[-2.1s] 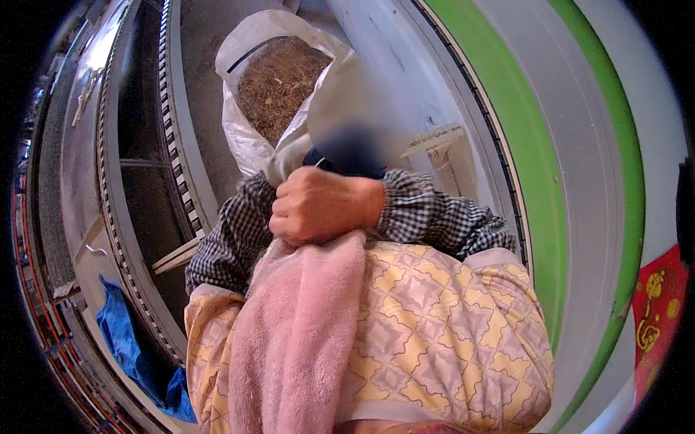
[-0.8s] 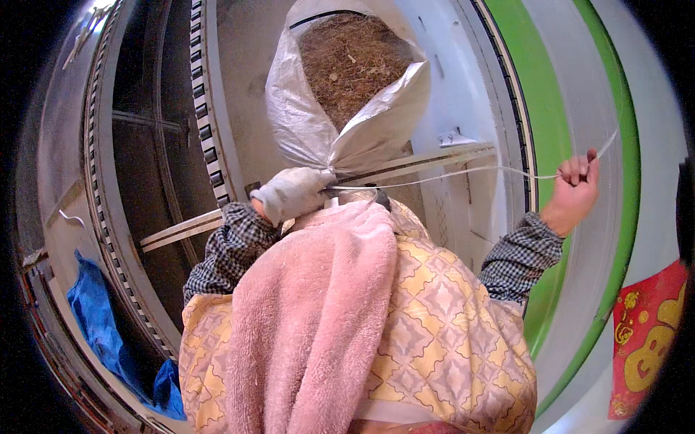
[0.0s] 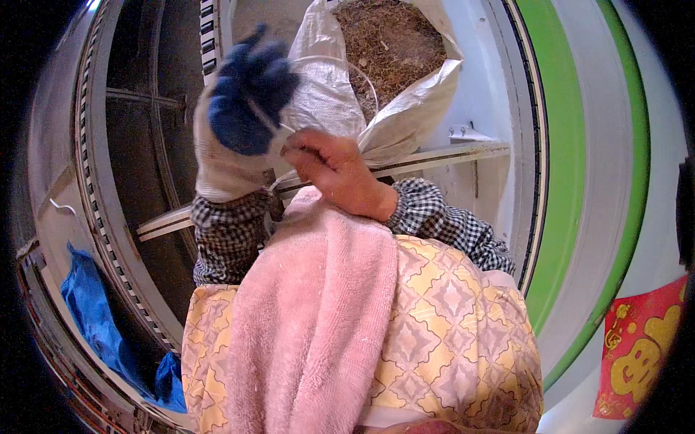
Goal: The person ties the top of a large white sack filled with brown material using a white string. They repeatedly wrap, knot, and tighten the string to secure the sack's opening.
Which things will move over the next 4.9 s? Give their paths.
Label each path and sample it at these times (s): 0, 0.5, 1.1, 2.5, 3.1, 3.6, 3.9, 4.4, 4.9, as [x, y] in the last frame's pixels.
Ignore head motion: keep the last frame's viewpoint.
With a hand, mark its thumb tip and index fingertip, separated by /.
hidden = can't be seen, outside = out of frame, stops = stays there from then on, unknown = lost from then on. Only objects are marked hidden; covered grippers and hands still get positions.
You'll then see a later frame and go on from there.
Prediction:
white string: [285, 128] [195, 138] [268, 151] [279, 150] stops
left hand: [221, 65]/[253, 33] [37, 154]/[41, 130] [356, 105]/[356, 102] [370, 117]/[373, 113] [369, 113]/[370, 111] [368, 113]/[373, 109] [369, 115]/[373, 107] [372, 110]/[375, 103] [377, 109]/[379, 104]
right hand: [289, 155]/[285, 152] [418, 99]/[414, 96] [413, 94]/[408, 100] [378, 108]/[374, 105] [379, 104]/[377, 100] [379, 105]/[377, 98] [380, 110]/[379, 102] [380, 108]/[381, 100] [393, 96]/[389, 90]

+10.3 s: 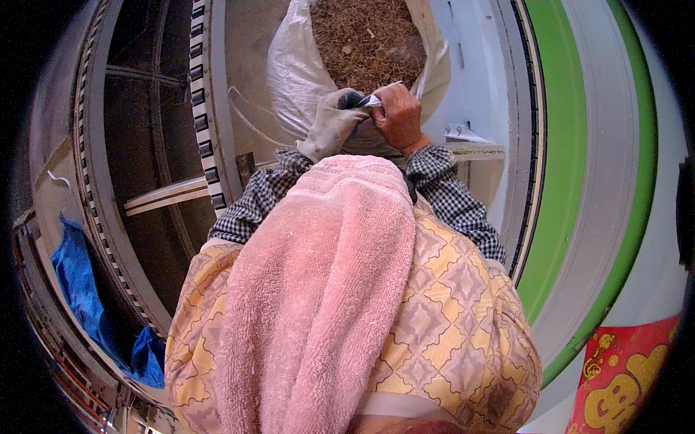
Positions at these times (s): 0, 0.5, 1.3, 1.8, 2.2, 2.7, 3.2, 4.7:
white string: [260, 132] [252, 128] [248, 129] [249, 127] [358, 104] [354, 112] [352, 107] [343, 111]
left hand: [368, 110]/[367, 106] [346, 99]/[353, 92] [346, 117]/[352, 109] [347, 118]/[352, 112] [341, 104]/[348, 99] [343, 111]/[353, 106] [347, 111]/[359, 109] [340, 110]/[351, 109]
right hand: [375, 104]/[378, 94] [390, 110]/[384, 100] [397, 114]/[391, 103] [396, 115]/[389, 104] [389, 111]/[382, 104] [386, 109]/[380, 103] [378, 108]/[375, 103] [368, 117]/[362, 115]

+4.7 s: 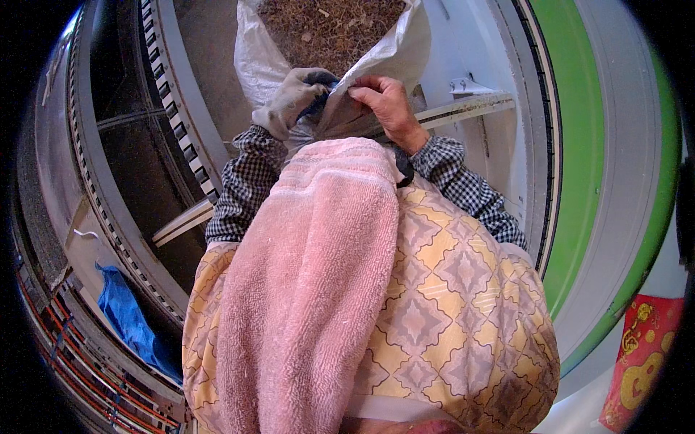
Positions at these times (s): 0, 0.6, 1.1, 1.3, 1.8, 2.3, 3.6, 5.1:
white string: [329, 91] [329, 96] [327, 97] [327, 97] [336, 95] [334, 95] [343, 94] [222, 137]

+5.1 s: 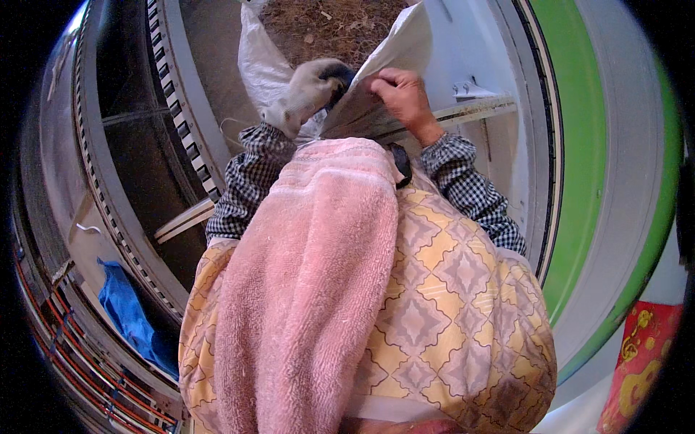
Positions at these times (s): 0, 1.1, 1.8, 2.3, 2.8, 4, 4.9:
white string: [226, 130] [348, 39] [278, 58] [251, 52] [272, 45] [282, 58] [285, 68]
large white sack of brown material: [335, 46] [328, 77] [324, 32] [339, 29] [338, 26] [336, 27] [340, 39]
left hand: [336, 81]/[346, 71] [225, 3]/outside [317, 104]/[317, 102] [302, 104]/[290, 93] [312, 99]/[305, 88] [312, 100]/[302, 94] [316, 106]/[302, 101]
right hand: [371, 80]/[368, 84] outside [297, 77]/[307, 73] [307, 73]/[308, 72] [304, 72]/[302, 66] [306, 65]/[298, 59] [306, 72]/[295, 73]

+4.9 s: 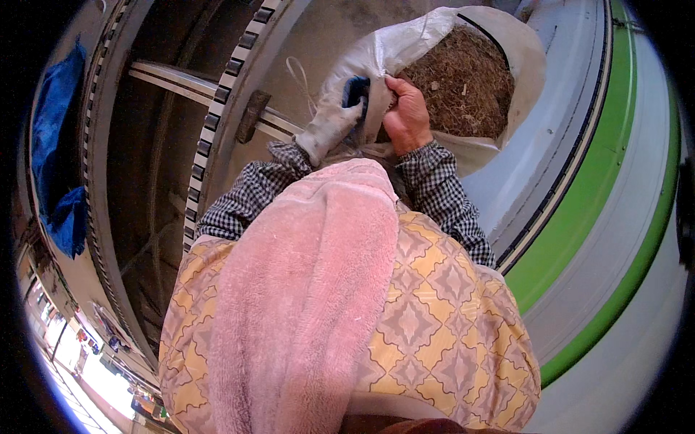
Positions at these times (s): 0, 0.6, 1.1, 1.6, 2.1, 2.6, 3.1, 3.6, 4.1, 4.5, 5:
white string: [380, 54] [399, 54] [377, 67] [384, 45] [421, 108] [455, 109] [380, 105] [361, 89] [370, 89] [347, 75] [347, 77]
large white sack of brown material: [440, 87] [439, 91] [434, 89] [428, 85] [404, 83] [410, 85] [412, 84] [412, 78] [408, 77] [410, 82] [410, 89]
left hand: [365, 101]/[358, 85] [359, 106]/[353, 91] [355, 105]/[348, 92] [372, 114]/[362, 91] [369, 110]/[342, 65] [343, 87]/[336, 68] [338, 82]/[338, 80] [350, 90]/[349, 83] [361, 100]/[350, 79] [339, 80]/[334, 67] [319, 66]/[324, 61]
right hand: [390, 75]/[382, 66] [387, 75]/[381, 67] [384, 80]/[378, 77] [380, 71]/[373, 70] [436, 78]/[432, 67] [519, 65]/[517, 47] [389, 98]/[387, 96] [364, 88]/[354, 85] [366, 85]/[358, 86] [355, 80]/[354, 76] [354, 82]/[355, 81]

